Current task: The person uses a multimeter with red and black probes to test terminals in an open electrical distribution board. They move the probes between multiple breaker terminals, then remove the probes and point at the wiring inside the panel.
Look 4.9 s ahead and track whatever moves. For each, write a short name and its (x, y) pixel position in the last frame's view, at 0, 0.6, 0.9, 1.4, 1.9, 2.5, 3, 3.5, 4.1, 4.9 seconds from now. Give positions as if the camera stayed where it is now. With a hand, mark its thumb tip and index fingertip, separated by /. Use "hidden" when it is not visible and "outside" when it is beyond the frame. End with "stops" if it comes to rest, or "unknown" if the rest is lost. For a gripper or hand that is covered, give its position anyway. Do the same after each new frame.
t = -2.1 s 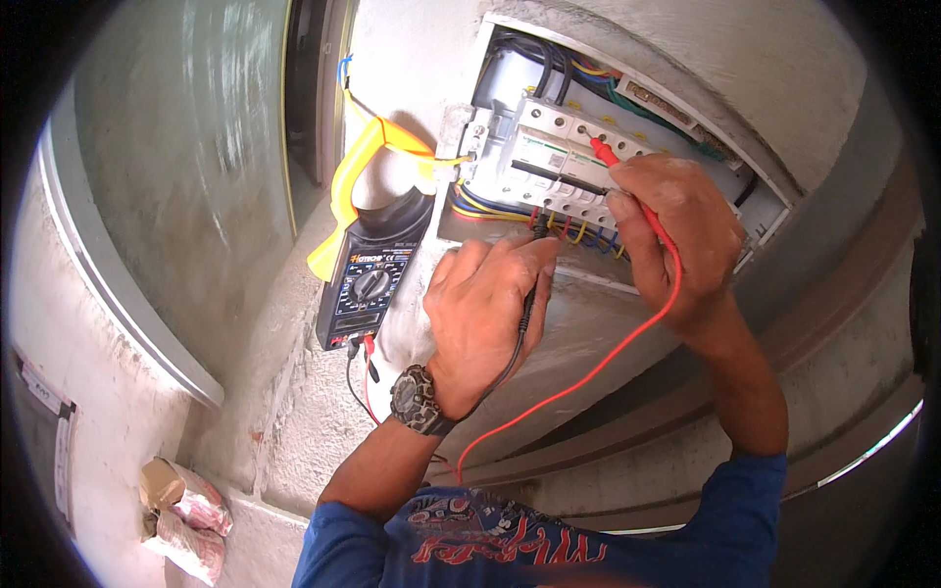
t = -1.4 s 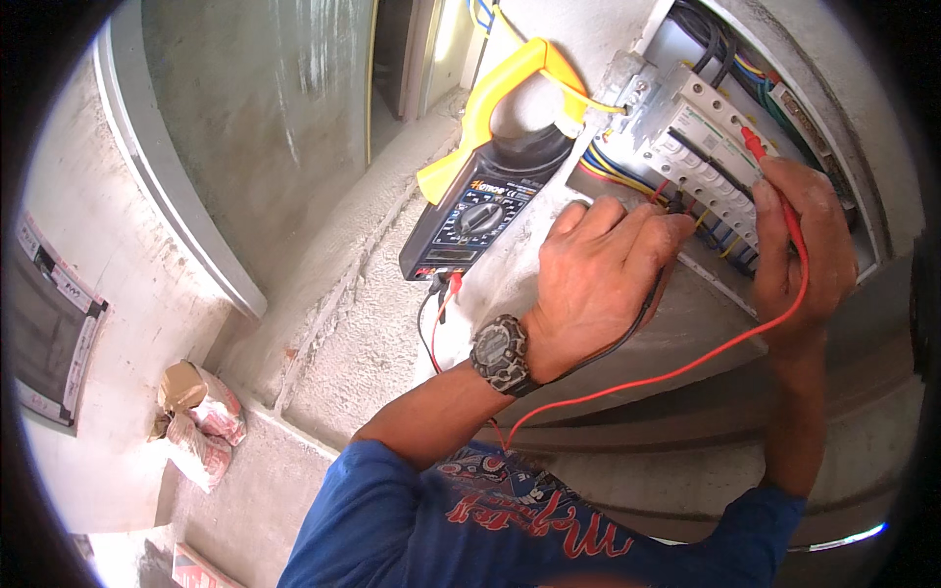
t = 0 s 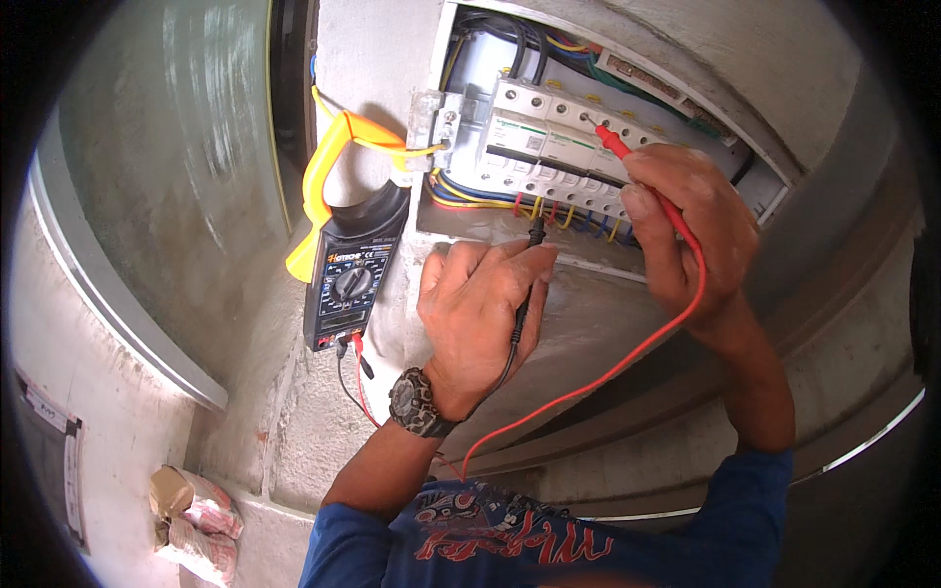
red test probe: (632, 163) (631, 170) (627, 167) (631, 163) (625, 139) (621, 167) (646, 175) (646, 178) (644, 166) (647, 159)
black test probe: (532, 260) (543, 256) (544, 253) (559, 249) (555, 231) (546, 248) (545, 258) (556, 259) (560, 255) (576, 252)
left hand: (531, 276)/(548, 254) (542, 264)/(557, 249) (545, 268)/(558, 246) (552, 257)/(564, 233) (554, 243)/(561, 222) (547, 257)/(559, 236) (544, 271)/(560, 250) (554, 264)/(574, 249) (562, 259)/(576, 242) (567, 255)/(581, 235)
right hand: (624, 191)/(633, 166) (622, 197)/(631, 174) (620, 193)/(629, 169) (626, 177)/(628, 158) (630, 156)/(620, 132) (614, 185)/(621, 168) (636, 202)/(648, 176) (636, 201)/(648, 176) (639, 183)/(643, 163) (650, 174)/(644, 149)

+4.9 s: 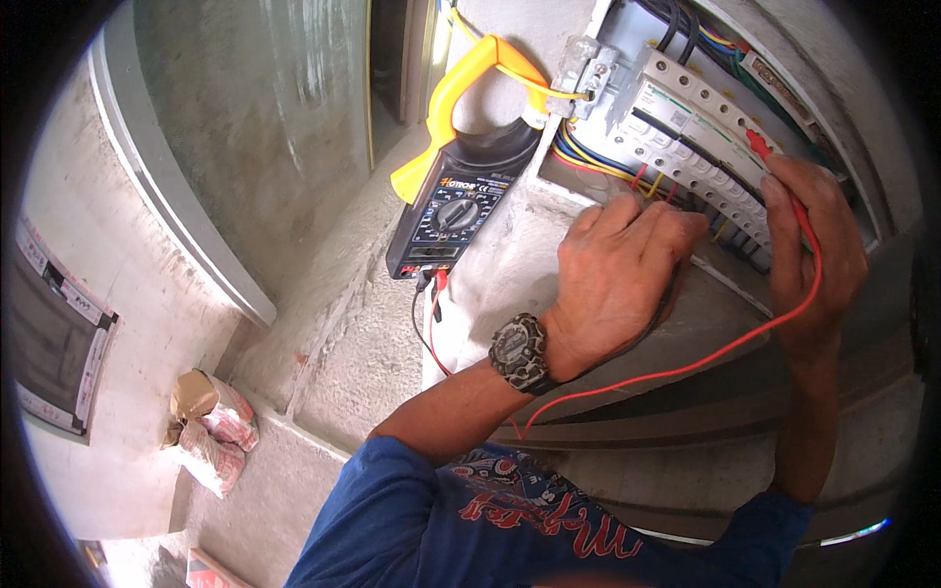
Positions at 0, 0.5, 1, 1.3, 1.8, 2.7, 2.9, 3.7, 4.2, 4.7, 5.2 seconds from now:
red test probe: (773, 169) (770, 177) (788, 199) (784, 195) (786, 192) (789, 182) (790, 181) (786, 185) (800, 201) (800, 211) (791, 201)
black test probe: (685, 244) (664, 244) (678, 256) (681, 258) (685, 250) (697, 248) (698, 246) (683, 248) (691, 265) (690, 258) (694, 257)
left hand: (674, 245)/(694, 228) (662, 245)/(686, 231) (667, 272)/(695, 255) (673, 268)/(701, 255) (678, 256)/(703, 241) (687, 249)/(707, 238) (684, 251)/(706, 239) (679, 251)/(706, 238) (681, 275)/(710, 263) (684, 262)/(709, 251) (687, 262)/(712, 249)
right hand: (773, 185)/(773, 158) (761, 199)/(775, 177) (776, 218)/(793, 201) (772, 207)/(786, 195) (778, 202)/(785, 186) (791, 197)/(789, 172) (794, 199)/(791, 173) (781, 200)/(788, 178) (789, 216)/(802, 196) (793, 227)/(805, 211) (784, 212)/(793, 195)

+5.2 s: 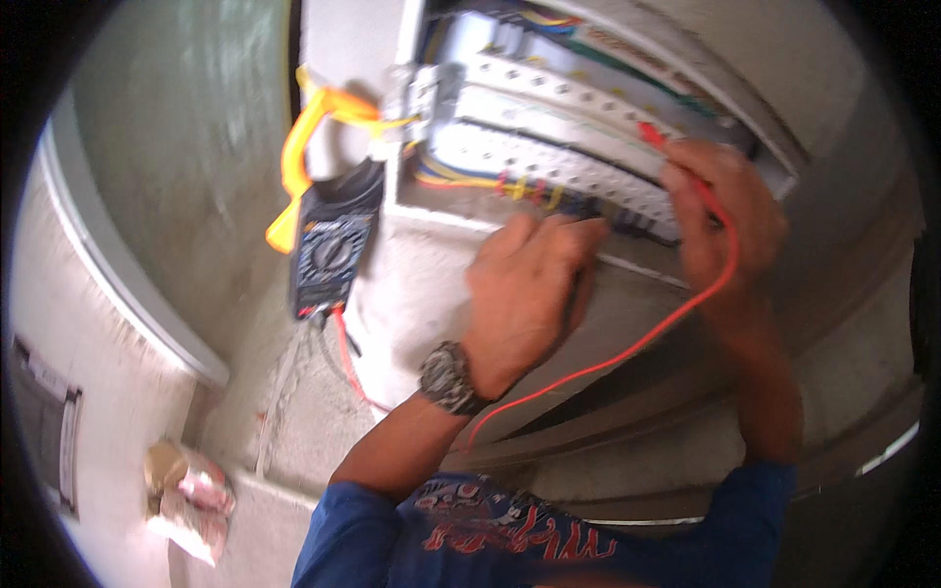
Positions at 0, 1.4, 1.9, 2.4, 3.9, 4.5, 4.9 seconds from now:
black test probe: (582, 244) (579, 241) (578, 240) (578, 245) (610, 243) (609, 243) (594, 246)
left hand: (579, 251)/(598, 232) (576, 246)/(596, 228) (574, 245)/(595, 228) (574, 252)/(594, 232) (601, 256)/(617, 234) (600, 248)/(619, 231) (592, 252)/(613, 232)
right hand: (669, 172)/(673, 151) (663, 175)/(668, 158) (659, 179)/(669, 156) (672, 189)/(685, 171) (689, 174)/(684, 155) (689, 173)/(685, 151) (672, 184)/(682, 166)

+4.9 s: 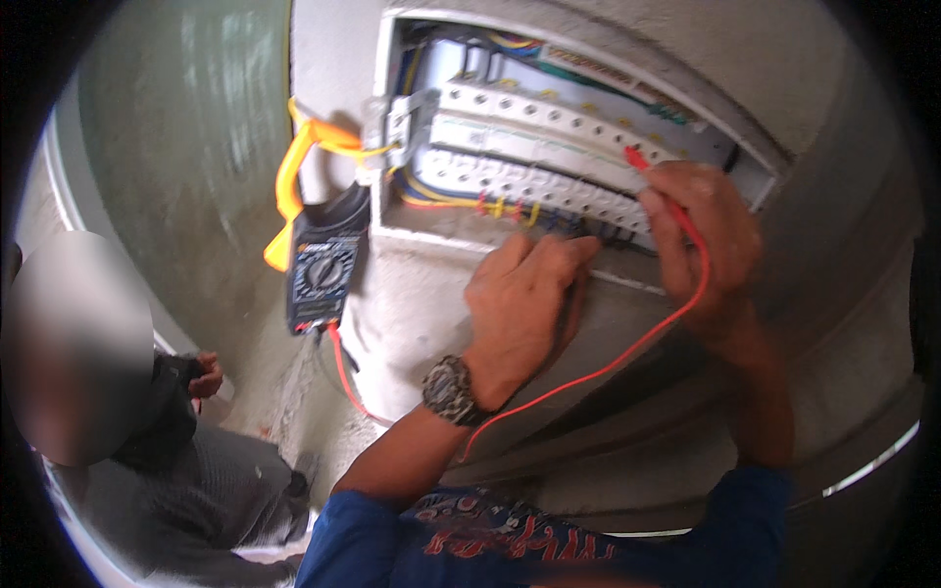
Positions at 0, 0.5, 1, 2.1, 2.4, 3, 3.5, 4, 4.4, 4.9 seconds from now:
red test probe: (653, 179) (670, 198) (666, 196) (682, 176) (680, 177) (665, 186) (689, 203) (682, 193) (678, 189) (674, 180)
black test probe: (575, 262) (570, 272) (584, 276) (607, 261) (606, 261) (582, 266) (589, 276) (595, 272) (598, 265) (605, 259)
left hand: (574, 267)/(592, 247) (566, 281)/(583, 265) (581, 285)/(599, 267) (606, 267)/(615, 248) (602, 267)/(613, 248) (581, 273)/(597, 254) (587, 285)/(605, 270) (591, 284)/(610, 264) (597, 278)/(614, 257) (598, 273)/(610, 251)
right hand: (647, 196)/(655, 177) (662, 217)/(673, 200) (657, 211)/(667, 195) (688, 188)/(679, 169) (683, 189)/(675, 170) (658, 202)/(665, 186) (683, 217)/(694, 204) (676, 207)/(686, 194) (670, 201)/(679, 188) (676, 191)/(665, 173)

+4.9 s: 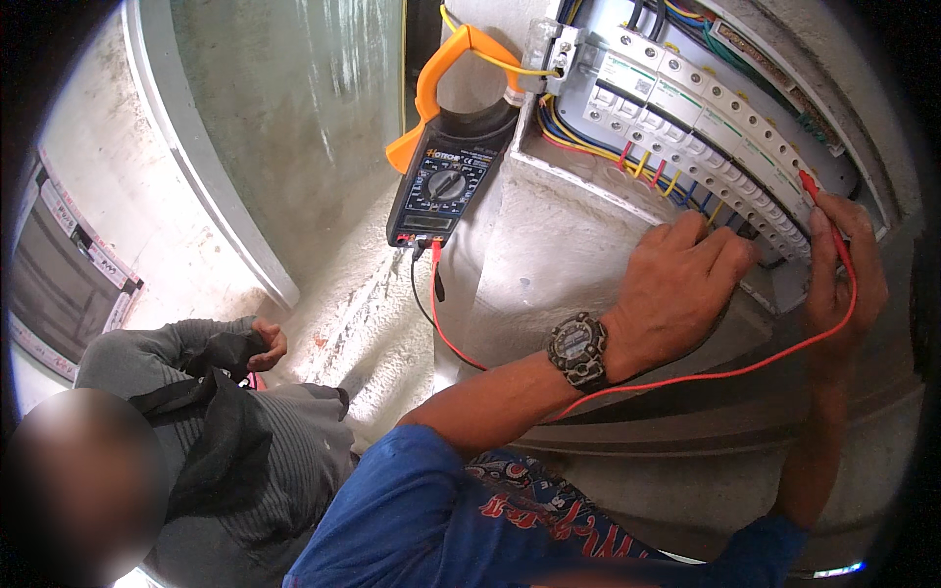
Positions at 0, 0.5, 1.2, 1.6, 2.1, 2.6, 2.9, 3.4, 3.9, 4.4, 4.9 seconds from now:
red test probe: (819, 204) (812, 202) (826, 203) (824, 201) (798, 203) (800, 203) (803, 202) (815, 199) (814, 195) (810, 223) (809, 228)
black test probe: (738, 260) (728, 255) (735, 258) (741, 257) (716, 257) (718, 258) (719, 259) (737, 259) (736, 258) (715, 264) (722, 272)
left hand: (727, 272)/(746, 253) (725, 265)/(738, 247) (730, 273)/(751, 253) (732, 272)/(750, 254) (702, 267)/(742, 246) (702, 263)/(741, 244) (704, 262)/(743, 243) (728, 270)/(752, 244) (722, 266)/(753, 245) (697, 270)/(737, 254) (707, 279)/(748, 267)
right hand: (818, 216)/(814, 194) (815, 216)/(808, 193) (828, 218)/(824, 192) (825, 217)/(824, 189) (791, 216)/(803, 198) (784, 210)/(801, 198) (789, 206)/(801, 193) (813, 207)/(810, 183) (814, 208)/(810, 180) (796, 225)/(813, 216) (793, 230)/(814, 224)

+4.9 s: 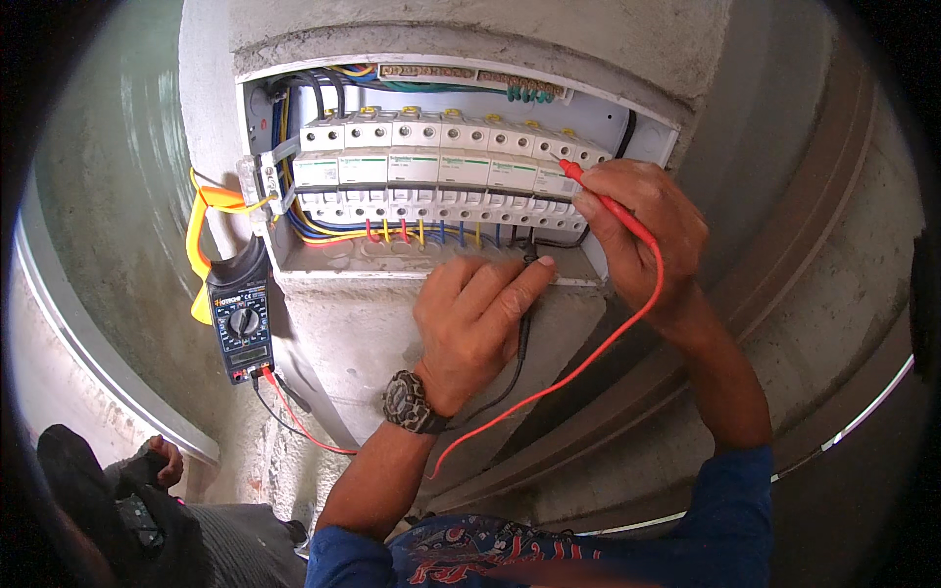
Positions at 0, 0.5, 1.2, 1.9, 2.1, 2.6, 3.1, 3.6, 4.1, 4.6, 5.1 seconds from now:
red test probe: (593, 188) (587, 179) (607, 168) (594, 173) (584, 178) (609, 192) (606, 181) (606, 179) (627, 164) (630, 166) (628, 255)
black test probe: (528, 281) (525, 278) (550, 264) (541, 265) (529, 266) (535, 281) (541, 275) (547, 266) (564, 264) (565, 263) (541, 296)
left hand: (519, 294)/(550, 262) (517, 285)/(547, 253) (542, 282)/(555, 242) (528, 285)/(551, 242) (517, 286)/(544, 245) (525, 296)/(557, 264) (533, 285)/(563, 251) (538, 278)/(568, 243) (561, 277)/(576, 239) (559, 276)/(572, 242) (534, 313)/(566, 283)
right hand: (578, 201)/(593, 182) (572, 191)/(585, 172) (599, 179)/(594, 154) (589, 186)/(588, 167) (573, 195)/(581, 175) (596, 201)/(611, 185) (596, 189)/(607, 173) (595, 190)/(603, 174) (628, 173)/(619, 148) (629, 177)/(620, 156) (614, 275)/(620, 257)

